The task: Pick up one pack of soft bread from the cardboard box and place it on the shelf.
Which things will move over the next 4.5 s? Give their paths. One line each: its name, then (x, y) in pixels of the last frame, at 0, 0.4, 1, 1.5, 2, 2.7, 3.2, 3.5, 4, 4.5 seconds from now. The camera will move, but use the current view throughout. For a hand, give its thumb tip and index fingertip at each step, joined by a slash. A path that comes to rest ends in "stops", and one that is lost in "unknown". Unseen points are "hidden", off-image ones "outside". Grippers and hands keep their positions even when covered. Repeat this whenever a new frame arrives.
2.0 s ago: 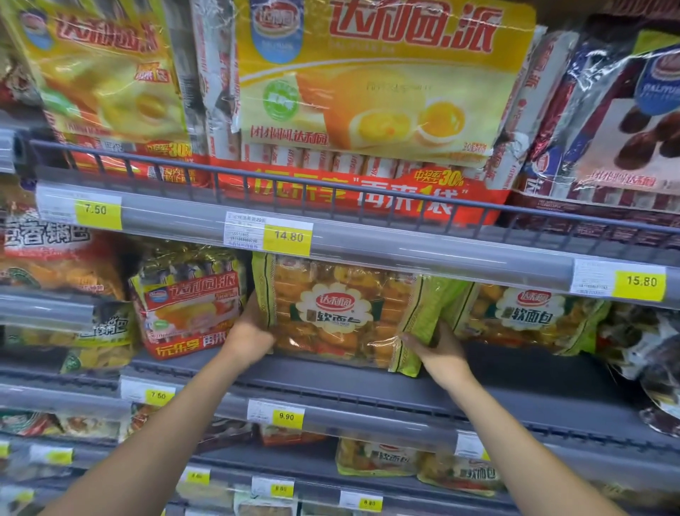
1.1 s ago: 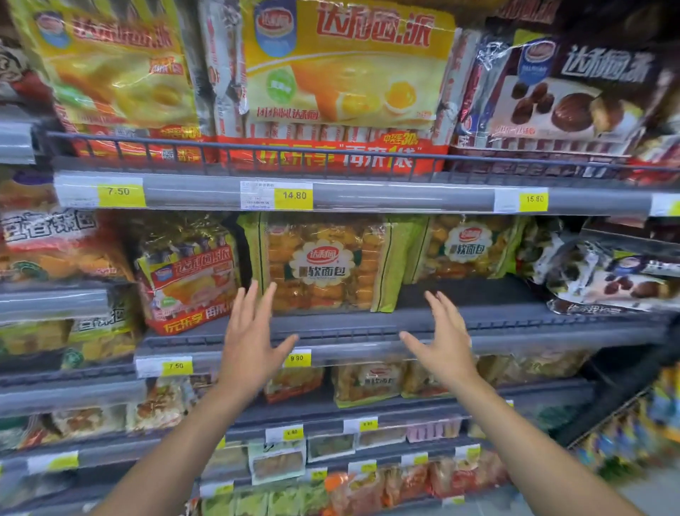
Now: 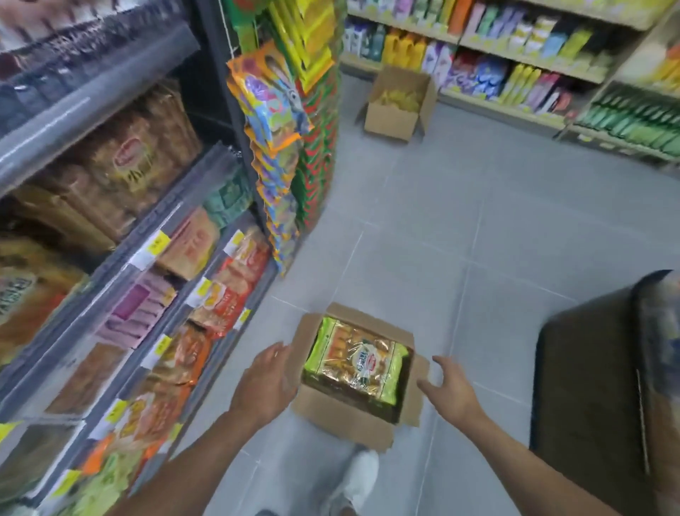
green-edged soft bread pack: (356, 361) (356, 361) (357, 359) (357, 361) (363, 361) (386, 289) (341, 159) (166, 25) hidden outside
left hand: (297, 379)/(290, 341) (321, 361)/(318, 346) (334, 345)/(328, 329) (335, 343)/(326, 344) (337, 341)/(329, 339) (331, 270)/(310, 250) (198, 118)/(170, 101) outside unknown
right hand: (417, 382)/(433, 360) (402, 375)/(414, 370) (380, 359)/(390, 364) (381, 360)/(388, 363) (390, 365)/(397, 363) (461, 302)/(454, 288) (530, 146)/(505, 95) (418, 23)/outside unknown

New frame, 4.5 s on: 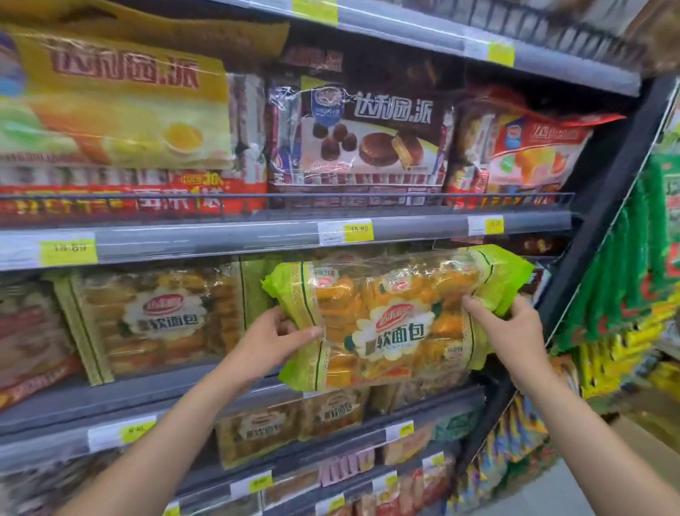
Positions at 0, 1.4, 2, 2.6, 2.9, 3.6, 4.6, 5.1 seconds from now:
green-edged soft bread pack: (393, 319) (340, 294) (338, 296) (343, 294) (349, 281) stops
left hand: (321, 329)/(312, 320) (329, 319)/(320, 319) (326, 301)/(320, 290) (327, 318)/(321, 289) (325, 329)/(316, 304) (386, 503)/(392, 441) outside outside
right hand: (466, 299)/(476, 301) (380, 315)/(383, 309) (374, 312)/(379, 304) (374, 314)/(376, 308) (376, 323)/(378, 310) (457, 501)/(467, 459) outside outside

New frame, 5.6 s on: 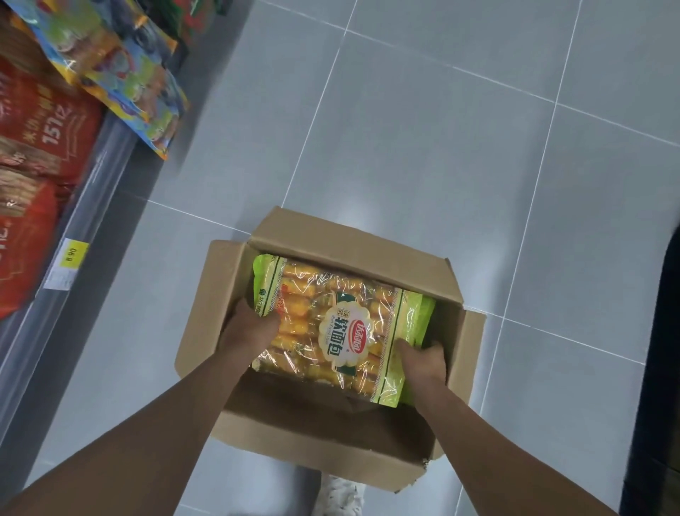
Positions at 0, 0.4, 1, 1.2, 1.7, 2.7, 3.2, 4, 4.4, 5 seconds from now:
green-edged soft bread pack: (338, 330) (334, 335) (333, 376) outside hidden hidden hidden hidden hidden hidden
left hand: (276, 311)/(249, 300) (264, 318)/(259, 322) (175, 345)/(182, 358) unknown
right hand: (398, 341)/(414, 342) (399, 340)/(402, 344) (478, 377)/(463, 382) outside/(660, 507) unknown

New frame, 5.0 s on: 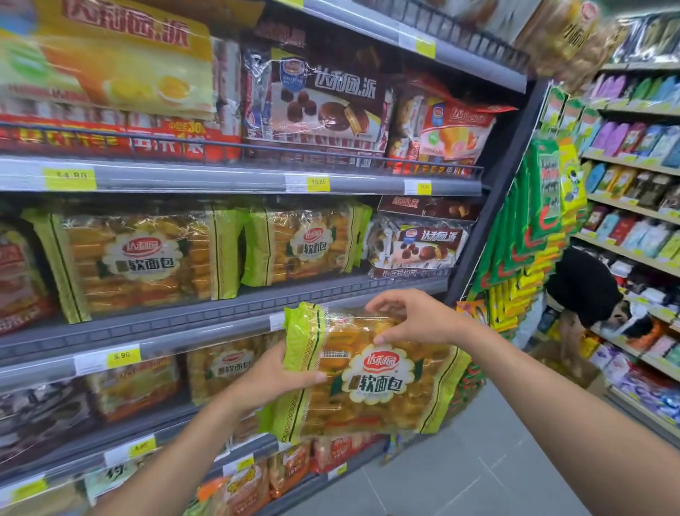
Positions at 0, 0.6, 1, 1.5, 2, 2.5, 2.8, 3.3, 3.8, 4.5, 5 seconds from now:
green-edged soft bread pack: (367, 375) (329, 320) (327, 271) (319, 243) stops
left hand: (331, 373)/(317, 336) (277, 320)/(266, 302) (286, 257)/(253, 250) (281, 239)/(248, 242) (293, 242)/(265, 241) (291, 253)/(256, 241) (289, 285)/(249, 257) (344, 420)/(322, 378) outside outside outside
right hand: (373, 340)/(365, 311) (404, 300)/(420, 285) (376, 277)/(378, 270) (355, 243)/(369, 242) (354, 248)/(370, 250) (362, 257)/(384, 245) (366, 285)/(385, 268) (417, 433)/(437, 409) outside outside outside

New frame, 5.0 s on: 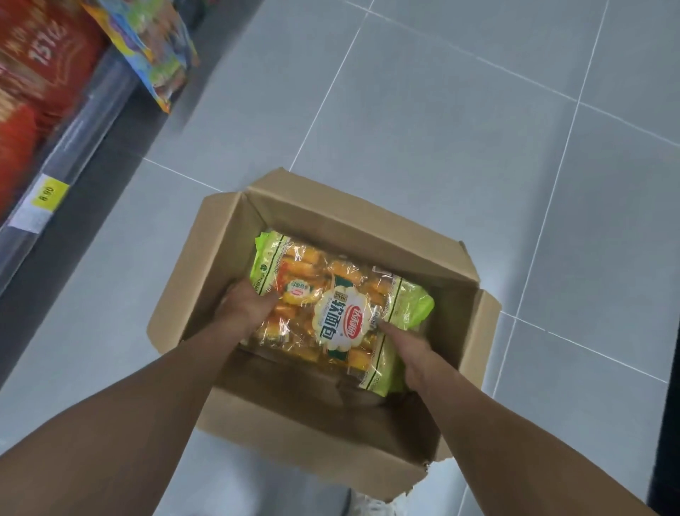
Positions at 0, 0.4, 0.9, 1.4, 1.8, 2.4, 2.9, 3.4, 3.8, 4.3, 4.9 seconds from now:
left hand: (280, 289)/(260, 289) (256, 295)/(241, 274) unknown
right hand: (374, 322)/(381, 334) (410, 349)/(412, 344) unknown

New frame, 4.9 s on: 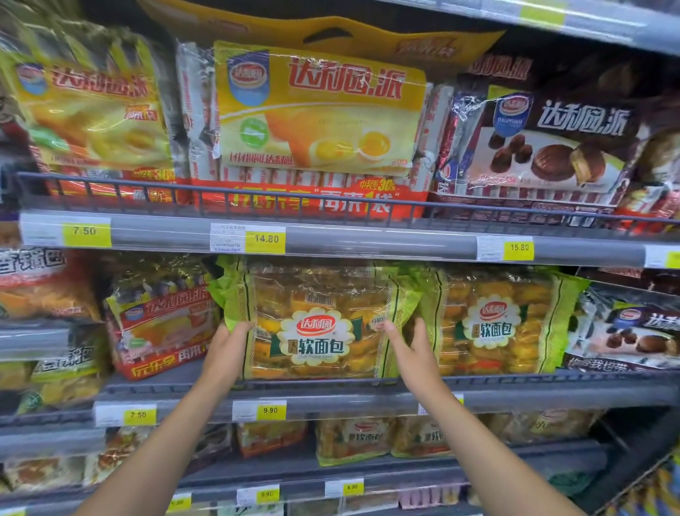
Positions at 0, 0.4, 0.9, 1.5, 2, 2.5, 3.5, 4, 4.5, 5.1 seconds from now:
left hand: (250, 317)/(237, 316) (254, 303)/(236, 310) (294, 341)/(252, 289) (302, 328)/(267, 272) (300, 332)/(252, 294) (454, 354)/(440, 328) (462, 347)/(418, 315) (419, 358)/(392, 309) (414, 362)/(373, 309) (403, 360)/(368, 309)
right hand: (388, 317)/(418, 309) (391, 308)/(409, 313) (359, 351)/(406, 303) (337, 345)/(375, 291) (377, 339)/(380, 313) (534, 338)/(568, 315) (531, 308)/(546, 319) (507, 347)/(525, 311) (481, 364)/(496, 307) (482, 359)/(495, 303)

